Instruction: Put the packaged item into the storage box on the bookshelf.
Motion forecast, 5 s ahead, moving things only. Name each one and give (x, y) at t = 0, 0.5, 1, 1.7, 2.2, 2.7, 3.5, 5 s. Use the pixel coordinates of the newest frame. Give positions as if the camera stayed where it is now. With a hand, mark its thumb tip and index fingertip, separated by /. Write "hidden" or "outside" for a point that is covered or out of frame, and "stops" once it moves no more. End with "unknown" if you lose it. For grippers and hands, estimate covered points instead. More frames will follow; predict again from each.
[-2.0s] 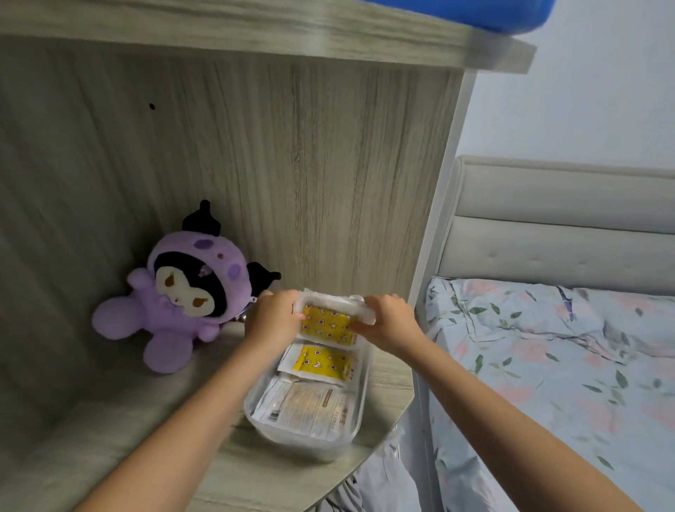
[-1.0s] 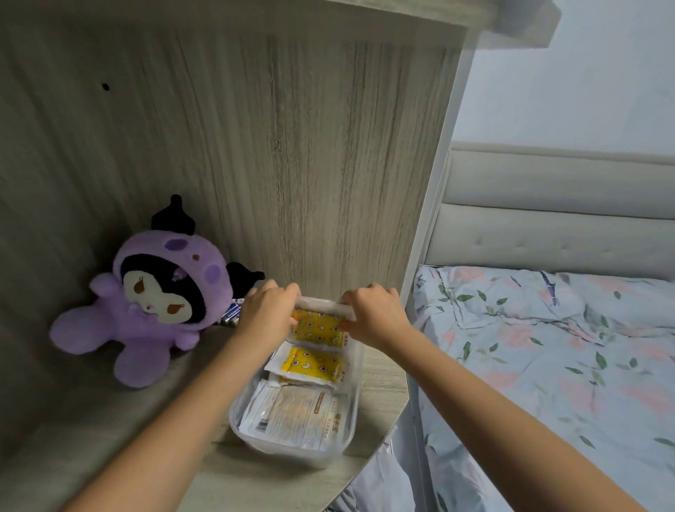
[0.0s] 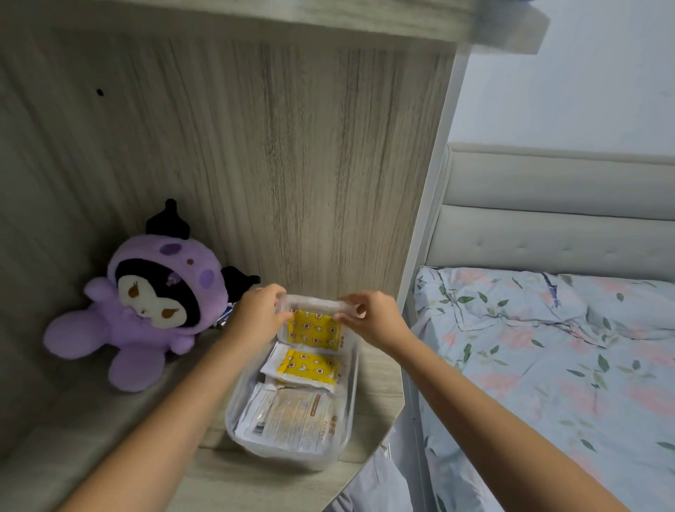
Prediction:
left hand: (289, 311)/(283, 293) (412, 372)/(409, 366) outside unknown
right hand: (336, 314)/(339, 296) (470, 391)/(470, 389) unknown

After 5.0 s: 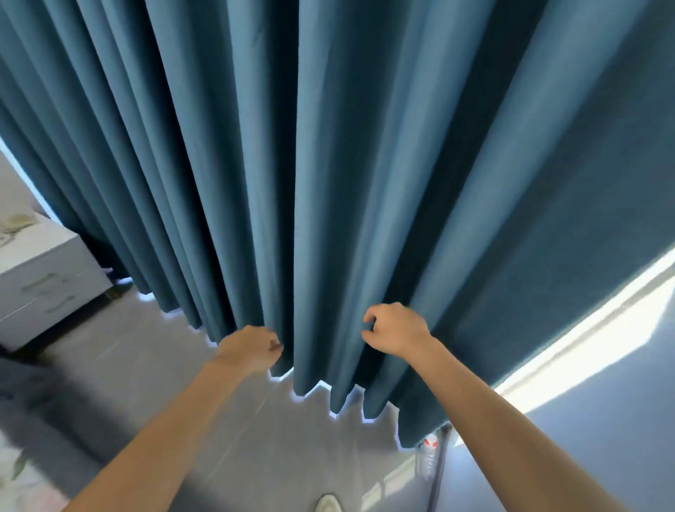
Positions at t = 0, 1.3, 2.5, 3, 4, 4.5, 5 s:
left hand: (276, 344)/(272, 358) outside outside outside outside outside outside
right hand: (364, 330)/(362, 321) (72, 201)/(74, 207) outside outside outside outside outside

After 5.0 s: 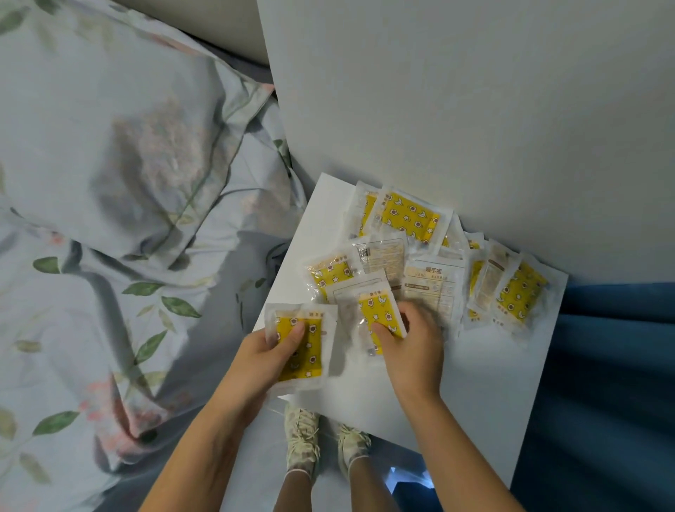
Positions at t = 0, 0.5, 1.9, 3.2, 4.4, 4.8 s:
yellow and white packet: (299, 345) (307, 354) (238, 360) hidden hidden hidden
yellow and white packet: (376, 315) (344, 333) (270, 326) hidden hidden hidden
white-backed packets with printed label: hidden (368, 310) (310, 310) hidden hidden hidden
left hand: (304, 325)/(313, 335) (305, 336)/(319, 339) (231, 338)/(250, 329) unknown
right hand: (375, 320)/(386, 313) (375, 325)/(379, 317) (309, 300)/(316, 284) unknown

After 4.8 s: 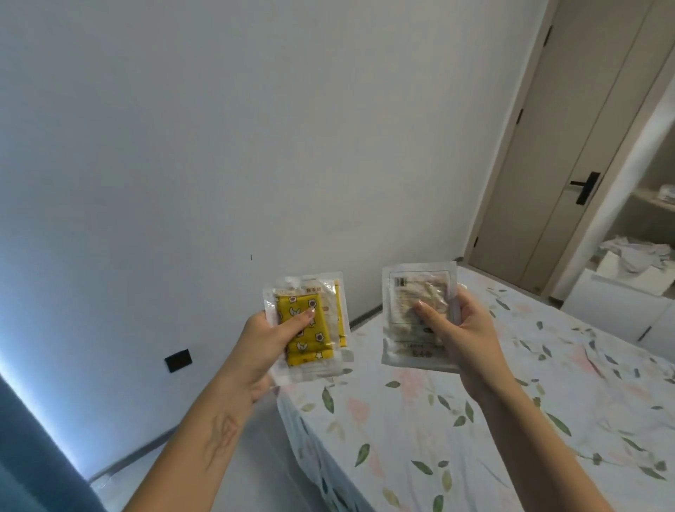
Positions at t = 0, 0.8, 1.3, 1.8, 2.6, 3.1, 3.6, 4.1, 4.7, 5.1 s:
yellow and white packet: (304, 330) (276, 204) (282, 170) (326, 169) (413, 162) (450, 159) (475, 159) (511, 160) (552, 163) (594, 171)
yellow and white packet: (339, 310) (295, 199) (297, 167) (339, 166) (424, 160) (460, 157) (485, 158) (520, 160) (561, 164) (601, 171)
white-backed packets with printed label: (420, 316) (331, 200) (328, 174) (360, 173) (444, 168) (474, 160) (499, 160) (534, 163) (570, 167) (607, 174)
left hand: (313, 312)/(315, 309) (282, 195)/(283, 196) (286, 163)/(289, 164) (330, 162)/(333, 163) (417, 157)/(419, 159) (454, 154)/(455, 156) (479, 156)/(480, 156) (515, 157)/(517, 158) (557, 161)/(559, 163) (599, 168)/(603, 170)
right hand: (417, 304)/(423, 291) (330, 194)/(333, 192) (327, 169)/(332, 166) (360, 168)/(366, 166) (444, 165)/(448, 163) (474, 158)/(478, 157) (500, 158)/(503, 157) (535, 161)/(539, 160) (572, 165)/(577, 164) (610, 171)/(617, 172)

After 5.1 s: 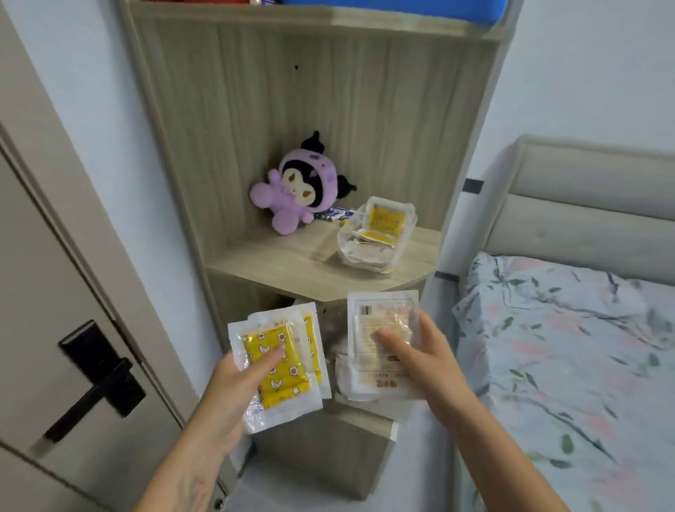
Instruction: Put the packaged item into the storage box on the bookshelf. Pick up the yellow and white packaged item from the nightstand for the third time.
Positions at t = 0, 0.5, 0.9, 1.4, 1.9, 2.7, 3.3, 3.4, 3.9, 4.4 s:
yellow and white packet: (275, 367) (373, 261) (391, 259) hidden hidden hidden hidden hidden hidden hidden
white-backed packets with printed label: (384, 344) (424, 245) (398, 226) (375, 195) (386, 206) (384, 219) (385, 234) (384, 231) (381, 228) (384, 224)
left hand: (284, 346)/(286, 335) (379, 251)/(377, 249) (376, 202)/(405, 213) (358, 180)/(359, 189) (364, 187)/(373, 187) (368, 210)/(357, 215) (361, 214)/(365, 210) (368, 212)/(374, 199) (371, 227)/(372, 220) (375, 223)/(377, 217)
right hand: (379, 330)/(383, 313) (428, 233)/(427, 223) (396, 210)/(404, 199) (391, 188)/(384, 201) (398, 204)/(399, 199) (392, 206)/(399, 213) (394, 221)/(402, 220) (399, 213)/(404, 213) (396, 231)/(397, 226) (416, 222)/(419, 209)

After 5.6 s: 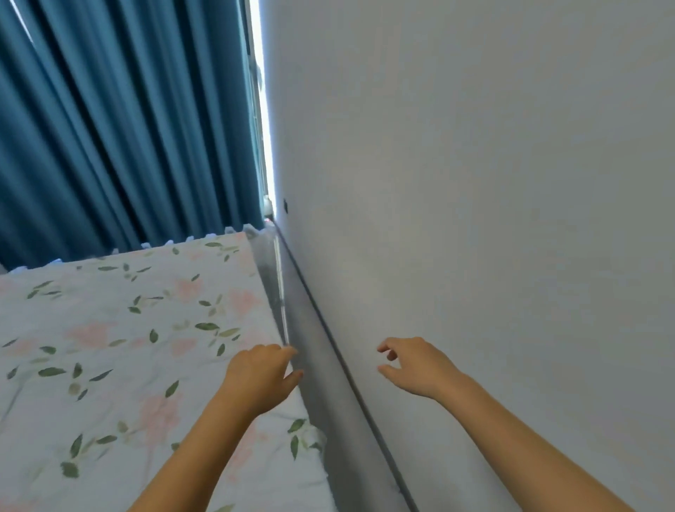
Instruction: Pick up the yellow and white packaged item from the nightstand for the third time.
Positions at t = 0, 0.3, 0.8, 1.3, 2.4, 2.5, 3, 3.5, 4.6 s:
left hand: (306, 364)/(301, 344) (355, 300)/(347, 287) (328, 236)/(318, 233) (271, 172)/(264, 173) (239, 133)/(237, 136) (235, 131)/(233, 135) (228, 127)/(226, 130) (196, 120)/(193, 124) (46, 124)/(39, 126)
right hand: (378, 365)/(377, 347) (409, 316)/(406, 301) (355, 242)/(354, 241) (310, 175)/(308, 173) (269, 134)/(270, 135) (264, 132)/(266, 133) (251, 122)/(254, 124) (222, 114)/(221, 116) (66, 116)/(57, 117)

